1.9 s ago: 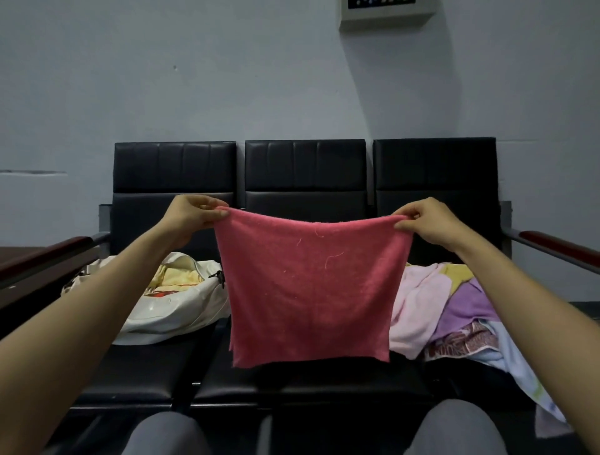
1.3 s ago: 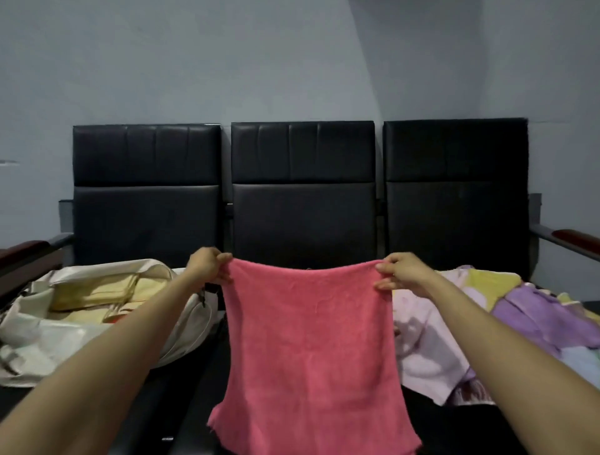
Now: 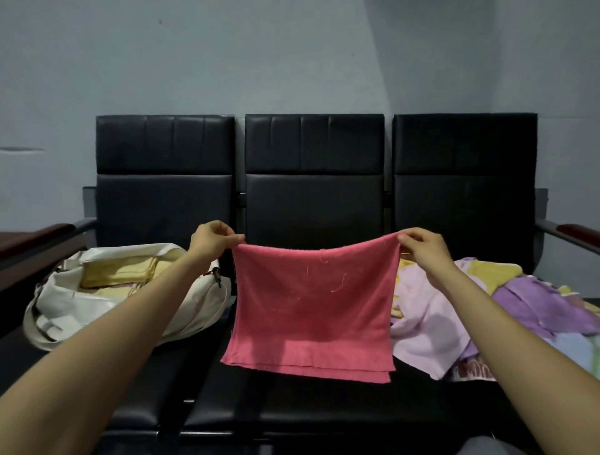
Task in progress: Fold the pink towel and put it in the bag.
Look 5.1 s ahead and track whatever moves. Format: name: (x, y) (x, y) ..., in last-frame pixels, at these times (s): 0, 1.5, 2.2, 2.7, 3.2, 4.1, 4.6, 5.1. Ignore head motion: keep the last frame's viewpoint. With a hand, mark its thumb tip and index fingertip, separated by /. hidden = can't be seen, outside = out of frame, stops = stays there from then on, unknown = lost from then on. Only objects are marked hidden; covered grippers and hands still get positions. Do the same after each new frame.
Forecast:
bright pink towel: (314, 311) (318, 322) (316, 335) (313, 343) (310, 346) (319, 345) (336, 341) (334, 341)
left hand: (245, 237)/(234, 238) (240, 229)/(226, 228) (239, 328)/(241, 324) (227, 340)/(232, 335) (249, 337)/(237, 347) (318, 318)/(309, 294) (327, 333)/(321, 322) (313, 328)/(303, 338)
right hand: (400, 238)/(393, 237) (394, 229)/(395, 230) (386, 331)/(389, 334) (388, 344)/(390, 344) (358, 357)/(353, 349) (334, 319)/(325, 322) (348, 321)/(343, 317) (369, 330)/(365, 314)

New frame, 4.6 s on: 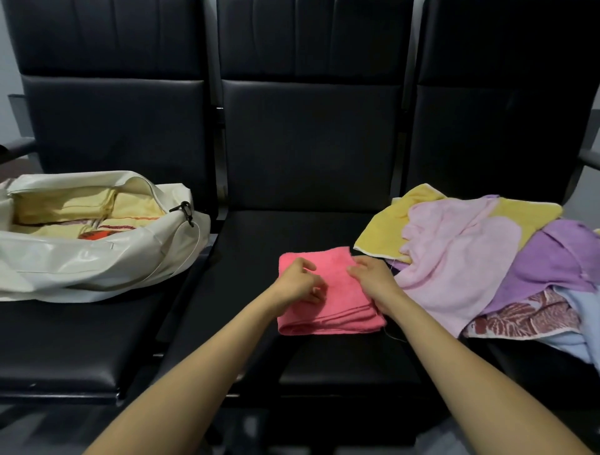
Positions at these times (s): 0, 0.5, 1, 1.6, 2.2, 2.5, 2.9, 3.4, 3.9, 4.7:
bright pink towel: (332, 293) (330, 292) (332, 277) (314, 261) (341, 299) (342, 292) (336, 277) (328, 265) (303, 280) (79, 181)
left hand: (322, 284)/(315, 270) (306, 278)/(293, 288) (321, 247)/(323, 245) (289, 236)/(285, 240) (293, 282)/(286, 292) (306, 280)/(305, 258) (303, 287)/(302, 246) (286, 252)/(276, 250) (268, 283)/(270, 280) (30, 179)/(22, 176)
right hand: (348, 269)/(342, 264) (372, 280)/(368, 261) (358, 271)/(357, 281) (354, 255)/(359, 237) (365, 256)/(363, 248) (370, 272)/(365, 234) (367, 280)/(360, 243) (357, 246)/(356, 244) (331, 292)/(325, 275) (108, 174)/(143, 161)

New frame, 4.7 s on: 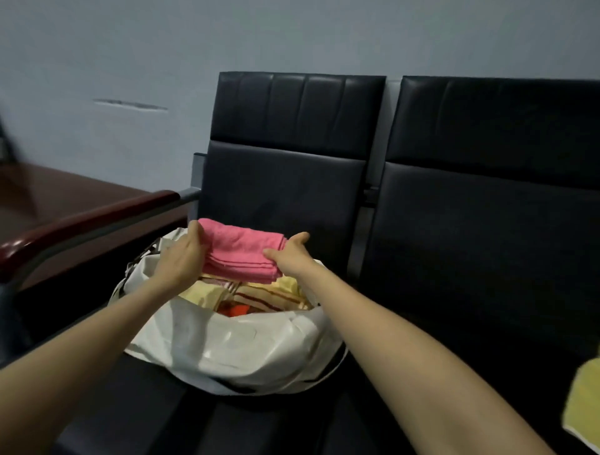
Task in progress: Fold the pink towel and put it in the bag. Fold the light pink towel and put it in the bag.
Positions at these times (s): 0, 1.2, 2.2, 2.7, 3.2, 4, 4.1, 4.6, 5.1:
bright pink towel: (240, 251) (212, 268) (194, 272) (207, 271) (201, 268) (237, 300) stops
left hand: (202, 243)/(197, 239) (222, 285)/(197, 252) (147, 241)/(143, 242) (202, 277)/(199, 263) (210, 300)/(206, 291) outside outside outside (440, 449)/(432, 440)
right hand: (268, 250)/(298, 238) (230, 291)/(219, 269) (225, 290)/(205, 274) (220, 291)/(219, 276) (229, 294)/(217, 285) outside outside outside outside

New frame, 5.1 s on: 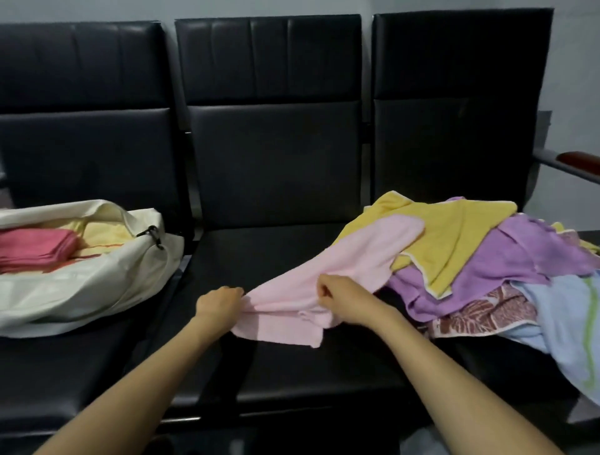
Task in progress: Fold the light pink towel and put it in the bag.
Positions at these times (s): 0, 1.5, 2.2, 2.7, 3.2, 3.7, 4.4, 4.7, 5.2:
light pink towel: (319, 286) (274, 332) (280, 314) (275, 313) (280, 324) (280, 334) (252, 301) (251, 296) (255, 300)
left hand: (235, 296)/(237, 295) (247, 288)/(242, 304) (279, 297)/(269, 279) (255, 294)/(266, 290) (276, 320)/(277, 306) (234, 332)/(243, 319) (217, 293)/(212, 291) (248, 355)/(224, 316) (219, 358)/(205, 353)
right hand: (322, 294)/(324, 299) (310, 306)/(316, 311) (329, 245)/(330, 248) (358, 258)/(366, 259) (365, 292)/(366, 291) (353, 288)/(350, 286) (288, 321)/(280, 313) (309, 322)/(310, 313) (321, 338)/(310, 318)

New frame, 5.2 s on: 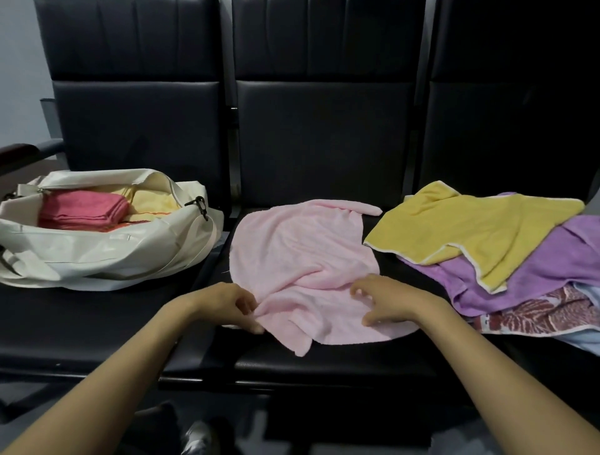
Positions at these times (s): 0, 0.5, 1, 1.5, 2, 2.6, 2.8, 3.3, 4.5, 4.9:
light pink towel: (305, 274) (311, 287) (315, 291) (316, 287) (312, 278) (308, 269) (321, 301) (315, 308) (319, 295) (317, 290)
left hand: (264, 327)/(251, 321) (297, 343)/(278, 282) (275, 316)/(262, 302) (276, 283)/(276, 277) (288, 314)/(283, 310) (263, 275)/(254, 273) (265, 274)/(255, 275) (256, 272)/(249, 272) (330, 223)/(328, 222) (296, 230)/(297, 234)
right hand: (364, 320)/(352, 300) (350, 338)/(335, 291) (359, 322)/(362, 312) (354, 290)/(354, 287) (348, 330)/(348, 325) (366, 275)/(361, 282) (373, 294)/(376, 297) (367, 276)/(355, 272) (346, 218)/(345, 214) (359, 217)/(355, 216)

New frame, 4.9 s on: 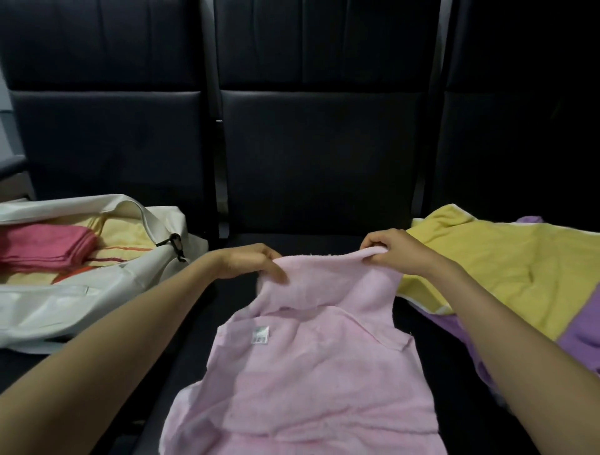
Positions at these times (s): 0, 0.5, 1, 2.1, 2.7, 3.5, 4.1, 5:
light pink towel: (314, 356) (310, 360) (305, 364) (309, 351) (307, 340) (307, 275) (309, 308) (324, 412)
left hand: (288, 282)/(290, 283) (264, 292)/(261, 279) (249, 327)/(237, 325) (241, 270)/(240, 265) (221, 249)/(215, 251) (53, 130)/(74, 133) (113, 142)/(118, 139) (198, 356)/(195, 359)
right hand: (363, 260)/(359, 258) (361, 282)/(355, 282) (379, 317)/(368, 317) (366, 263)/(357, 256) (403, 246)/(400, 249) (570, 111)/(573, 119) (542, 143)/(552, 141) (447, 366)/(450, 362)

